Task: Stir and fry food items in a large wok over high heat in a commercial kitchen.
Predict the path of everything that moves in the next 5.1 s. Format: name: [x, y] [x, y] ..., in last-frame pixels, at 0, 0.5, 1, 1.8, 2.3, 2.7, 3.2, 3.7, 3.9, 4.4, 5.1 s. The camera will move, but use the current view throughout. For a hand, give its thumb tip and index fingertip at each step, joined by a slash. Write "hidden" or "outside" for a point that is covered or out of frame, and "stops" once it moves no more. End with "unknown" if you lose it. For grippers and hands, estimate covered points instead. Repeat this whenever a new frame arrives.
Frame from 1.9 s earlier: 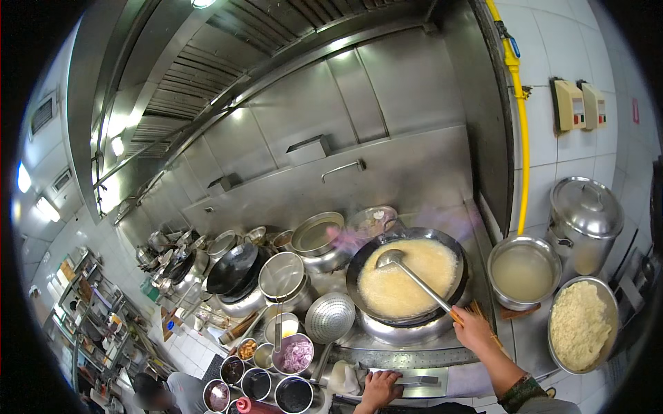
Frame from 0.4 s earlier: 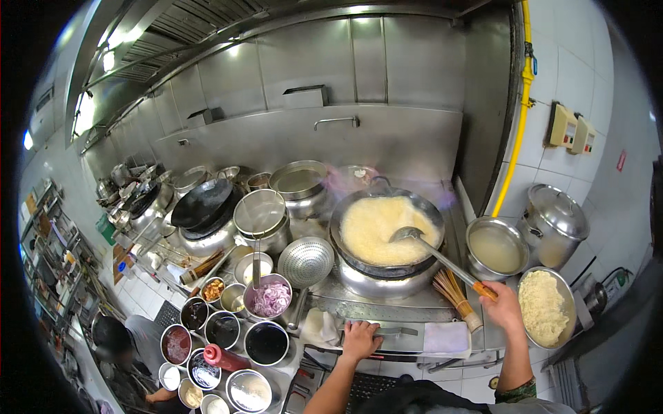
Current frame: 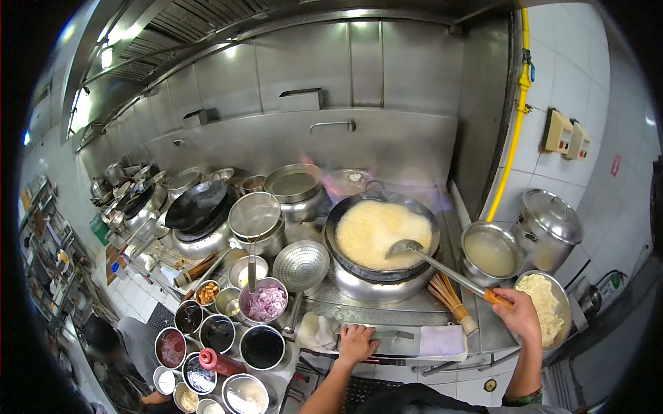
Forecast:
long steel ladle with wooden handle: [446, 270] [426, 258] [408, 244] [420, 251] [454, 262] [461, 267] [435, 258] [408, 242] [404, 234] [418, 245] [451, 260]
right hand: [496, 308]/[498, 292] [468, 298]/[469, 283] [440, 285]/[442, 270] [451, 293]/[453, 277] [494, 299]/[493, 284] [509, 304]/[508, 288] [477, 295]/[475, 280] [439, 281]/[439, 266] [432, 275]/[433, 259] [447, 285]/[448, 267] [489, 297]/[488, 282]

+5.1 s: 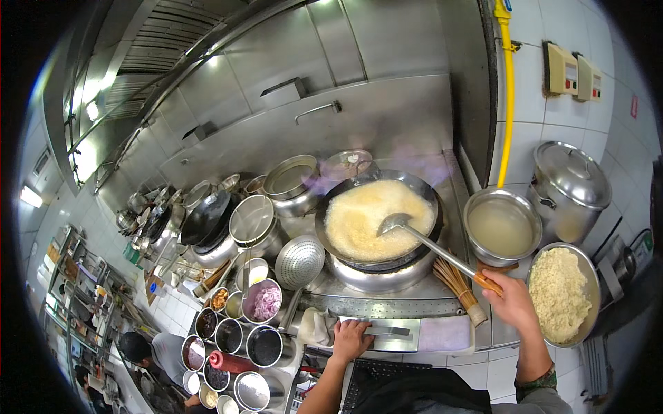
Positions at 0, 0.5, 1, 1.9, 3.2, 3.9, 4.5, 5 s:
long steel ladle with wooden handle: [437, 248] [448, 257] [423, 248] [390, 223] [445, 247] [446, 254] [414, 238] [394, 225]
right hand: [487, 291]/[487, 272] [508, 301]/[508, 280] [473, 291]/[473, 273] [426, 267]/[426, 249] [497, 288]/[497, 269] [499, 297]/[499, 277] [459, 280]/[460, 262] [433, 269]/[434, 251]

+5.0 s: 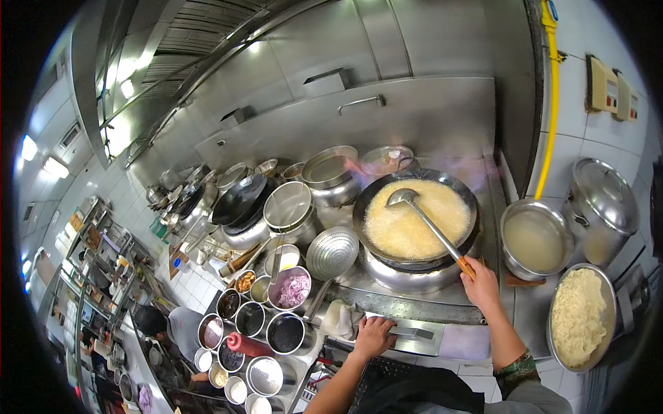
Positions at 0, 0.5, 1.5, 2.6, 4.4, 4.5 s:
long steel ladle with wooden handle: [432, 227] [431, 230] [477, 253] [446, 240] [481, 253] [483, 254]
right hand: [464, 275]/[468, 257] [461, 282]/[465, 262] [527, 301]/[529, 282] [484, 287]/[487, 268] [531, 294]/[531, 275] [533, 295]/[534, 276]

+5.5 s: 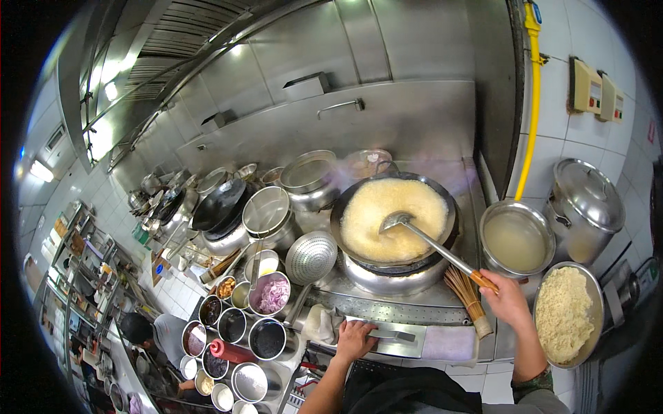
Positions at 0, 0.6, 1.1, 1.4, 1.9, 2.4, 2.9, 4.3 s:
long steel ladle with wooden handle: [436, 246] [412, 233] [403, 224] [417, 241] [440, 255] [463, 261] [442, 250] [418, 235]
right hand: [484, 289]/[485, 272] [447, 279]/[450, 261] [435, 273]/[438, 256] [451, 291]/[455, 271] [484, 306]/[486, 286] [520, 300]/[520, 282] [492, 289]/[493, 274] [452, 283]/[455, 264]

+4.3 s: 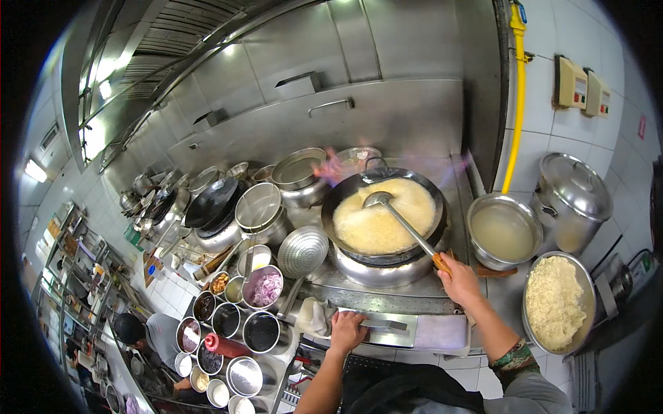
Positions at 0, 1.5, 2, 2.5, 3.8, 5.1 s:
long steel ladle with wooden handle: [407, 226] [446, 244] [414, 233] [397, 220] [434, 242] [427, 241]
right hand: [441, 272]/[444, 254] [500, 283]/[500, 268] [454, 281]/[456, 264] [428, 268]/[431, 252] [480, 286]/[481, 268] [472, 283]/[474, 268]

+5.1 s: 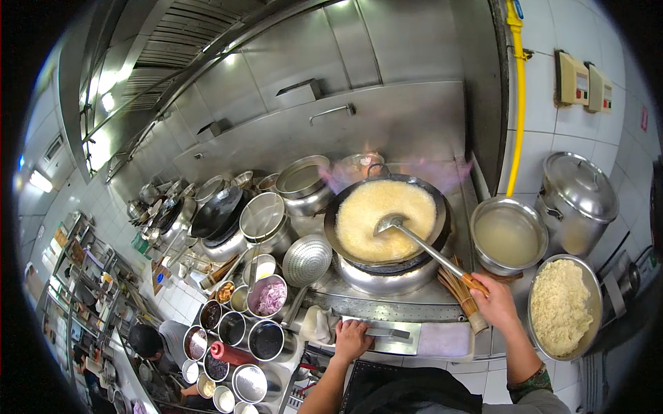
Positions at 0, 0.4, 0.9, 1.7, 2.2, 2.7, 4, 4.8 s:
long steel ladle with wooden handle: [429, 249] [415, 242] [397, 227] [419, 246] [445, 255] [457, 261] [402, 230] [409, 240]
right hand: [474, 291]/[477, 276] [451, 286]/[454, 271] [424, 273]/[428, 256] [456, 290]/[459, 272] [494, 299]/[495, 281] [515, 306]/[515, 286] [433, 276]/[436, 260] [442, 288]/[446, 269]

